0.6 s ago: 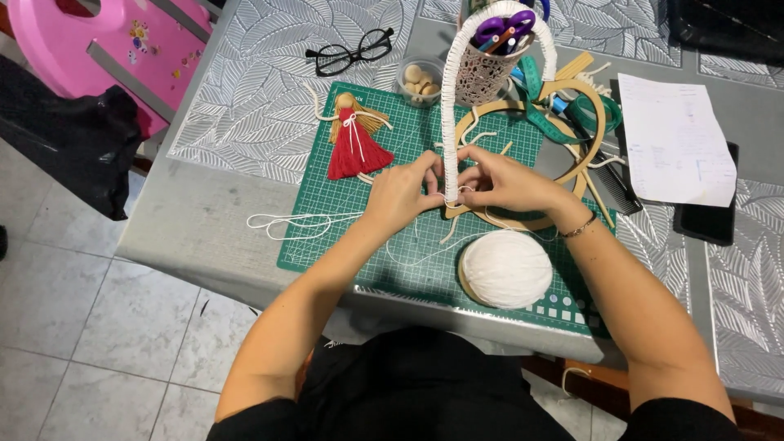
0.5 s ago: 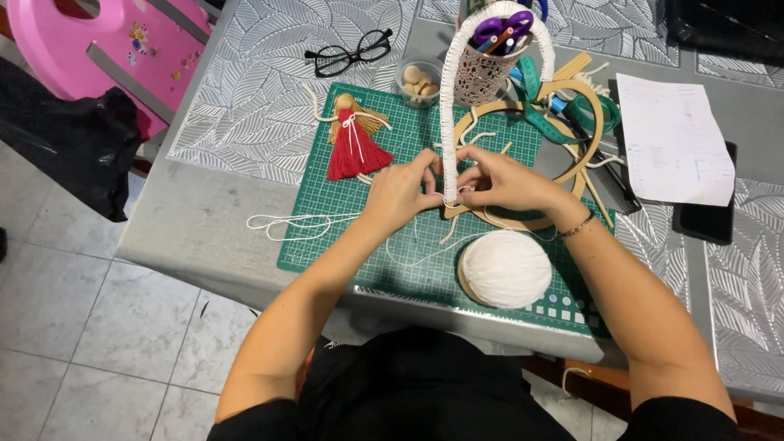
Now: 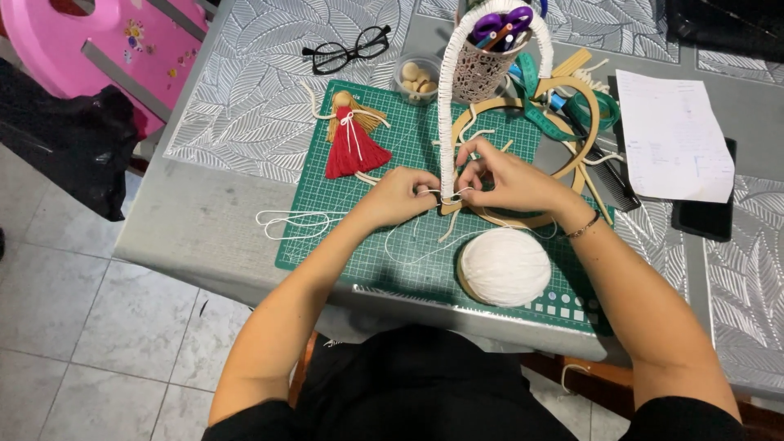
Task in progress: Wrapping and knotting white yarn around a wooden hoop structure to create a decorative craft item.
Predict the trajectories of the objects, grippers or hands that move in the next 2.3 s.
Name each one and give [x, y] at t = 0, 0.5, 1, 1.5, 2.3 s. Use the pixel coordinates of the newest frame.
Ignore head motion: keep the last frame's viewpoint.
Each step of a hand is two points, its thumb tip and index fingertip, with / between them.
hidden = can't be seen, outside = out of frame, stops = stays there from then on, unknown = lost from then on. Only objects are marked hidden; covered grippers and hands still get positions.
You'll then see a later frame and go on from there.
left hand: [435, 204]/[443, 195] [449, 204]/[447, 203] [445, 197]/[444, 196] [434, 206]/[436, 205] [420, 202]/[421, 206]
right hand: [464, 201]/[458, 169] [472, 191]/[468, 177] [456, 203]/[459, 198] [461, 197]/[464, 192] [526, 146]/[525, 177]

